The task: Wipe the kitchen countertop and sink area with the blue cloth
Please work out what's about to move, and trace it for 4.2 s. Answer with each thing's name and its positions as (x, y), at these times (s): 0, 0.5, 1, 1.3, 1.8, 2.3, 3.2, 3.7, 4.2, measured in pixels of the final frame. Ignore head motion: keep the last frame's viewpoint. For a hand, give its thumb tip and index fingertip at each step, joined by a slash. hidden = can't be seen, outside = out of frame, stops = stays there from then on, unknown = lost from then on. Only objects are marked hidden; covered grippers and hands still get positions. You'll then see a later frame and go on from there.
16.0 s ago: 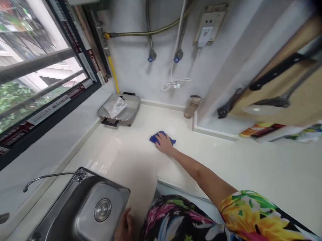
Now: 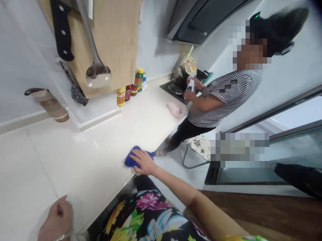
blue cloth: (137, 157) (162, 135) (137, 140) (99, 169) (129, 138) (143, 119) (83, 172) (87, 170) (83, 158)
left hand: (65, 201)/(64, 199) (65, 201)/(65, 200) (63, 203)/(62, 201) (64, 204)/(63, 202) (63, 205)/(62, 203) (62, 207)/(64, 205) (62, 200)/(61, 194) (80, 168)/(75, 172) (81, 157)/(74, 160)
right hand: (134, 168)/(130, 156) (157, 137)/(159, 130) (131, 142)/(134, 133) (94, 186)/(89, 170) (127, 146)/(125, 137) (136, 119)/(141, 114) (104, 157)/(100, 154) (136, 158)/(129, 154) (136, 157)/(129, 154)

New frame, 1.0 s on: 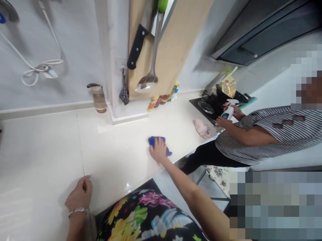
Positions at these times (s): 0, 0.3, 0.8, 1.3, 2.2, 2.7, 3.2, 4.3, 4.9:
blue cloth: (158, 145) (120, 161) (151, 141) (167, 126) (108, 158) (111, 158) (116, 147) (99, 138) (92, 122)
left hand: (88, 179)/(87, 177) (88, 179)/(87, 178) (88, 180)/(86, 179) (86, 181)/(86, 181) (88, 175)/(88, 171) (107, 154)/(102, 156) (116, 145)/(109, 146) (108, 138)/(108, 133) (100, 119)/(97, 116)
right hand: (152, 146)/(156, 138) (113, 175)/(112, 159) (148, 148)/(147, 139) (161, 125)/(167, 122) (128, 151)/(124, 148) (153, 163)/(148, 157) stops

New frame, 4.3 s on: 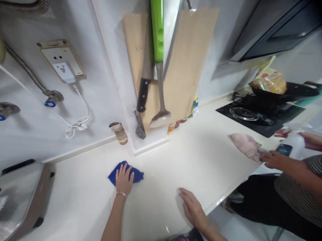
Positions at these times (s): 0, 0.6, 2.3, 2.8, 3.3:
blue cloth: (124, 174) (117, 156) (106, 151) (119, 167) (158, 193)
left hand: (132, 174)/(131, 167) (123, 152)/(121, 149) (115, 145)/(112, 142) (130, 165)/(127, 157) (171, 203)/(172, 189)

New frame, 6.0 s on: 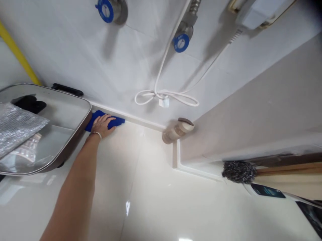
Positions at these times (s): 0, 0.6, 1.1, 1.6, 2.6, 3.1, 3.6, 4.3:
blue cloth: (103, 121) (115, 128) (144, 146) (170, 200) outside outside outside (9, 205)
left hand: (115, 127)/(116, 119) (129, 132)/(126, 123) (155, 153)/(155, 143) (183, 216)/(185, 200) outside/(76, 222) (19, 204)/(2, 193) (5, 173)/outside (47, 189)/(35, 176)

